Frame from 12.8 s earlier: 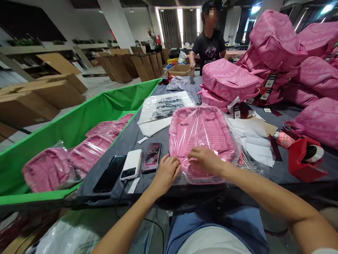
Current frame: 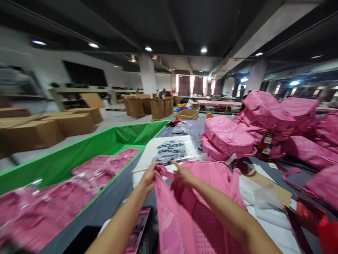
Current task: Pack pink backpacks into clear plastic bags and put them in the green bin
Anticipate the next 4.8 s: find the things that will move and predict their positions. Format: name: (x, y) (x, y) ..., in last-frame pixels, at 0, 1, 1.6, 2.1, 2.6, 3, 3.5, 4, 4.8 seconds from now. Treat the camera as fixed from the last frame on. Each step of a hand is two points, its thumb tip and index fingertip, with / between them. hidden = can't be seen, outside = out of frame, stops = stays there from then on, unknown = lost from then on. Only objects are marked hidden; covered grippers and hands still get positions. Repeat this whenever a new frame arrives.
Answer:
pink backpack: (200, 208) (203, 194) (204, 222) (202, 214) (199, 214) (203, 224) (204, 247) (207, 251) (202, 233)
left hand: (159, 160)/(159, 170) (192, 163)/(190, 165) (217, 183)/(217, 179) (225, 180)/(230, 177) unknown
right hand: (170, 174)/(166, 170) outside/(202, 251) (241, 174)/(241, 180) (228, 166)/(230, 164) (226, 179)/(229, 179) (232, 173)/(237, 173) (216, 154)/(223, 153) unknown

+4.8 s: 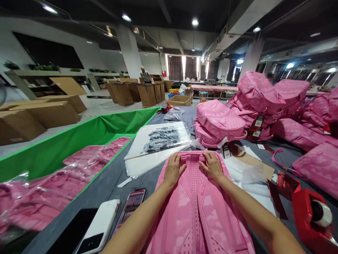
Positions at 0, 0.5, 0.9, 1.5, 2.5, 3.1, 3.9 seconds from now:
pink backpack: (196, 205) (198, 217) (194, 205) (192, 198) (193, 203) (186, 196) (188, 204)
left hand: (183, 164)/(183, 155) (187, 165)/(184, 167) (205, 174)/(199, 161) (197, 175)/(194, 163) (191, 164)/(189, 159) (202, 233)/(192, 235) (193, 217)/(201, 203)
right hand: (200, 161)/(201, 155) (199, 164)/(201, 162) (199, 160)/(199, 158) (203, 161)/(202, 156) (177, 177)/(173, 176) (185, 195)/(186, 195) outside

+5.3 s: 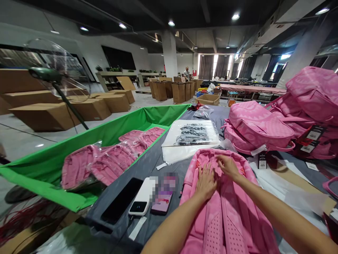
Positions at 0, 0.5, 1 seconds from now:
right hand: (216, 162)/(212, 161) (176, 153)/(180, 151) unknown

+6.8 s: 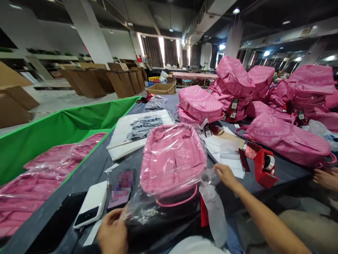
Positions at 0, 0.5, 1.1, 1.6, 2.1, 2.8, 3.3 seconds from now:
clear plastic bag: (172, 171) (169, 176) (179, 173) (179, 174) (178, 177) (177, 179) (177, 179)
translucent white wrapper with hang tags: (213, 210) (209, 215) (216, 198) (207, 205) (211, 210) (209, 210) (211, 209)
left hand: (136, 206)/(126, 212) (194, 199)/(197, 202) (195, 192)/(195, 201) (184, 219)/(188, 216) (194, 218)/(196, 207) unknown
right hand: (216, 173)/(212, 174) (220, 191)/(217, 188) (241, 188)/(243, 196) (211, 192)/(208, 181) (223, 208)/(223, 191) (212, 217)/(208, 201) (217, 234)/(215, 206)

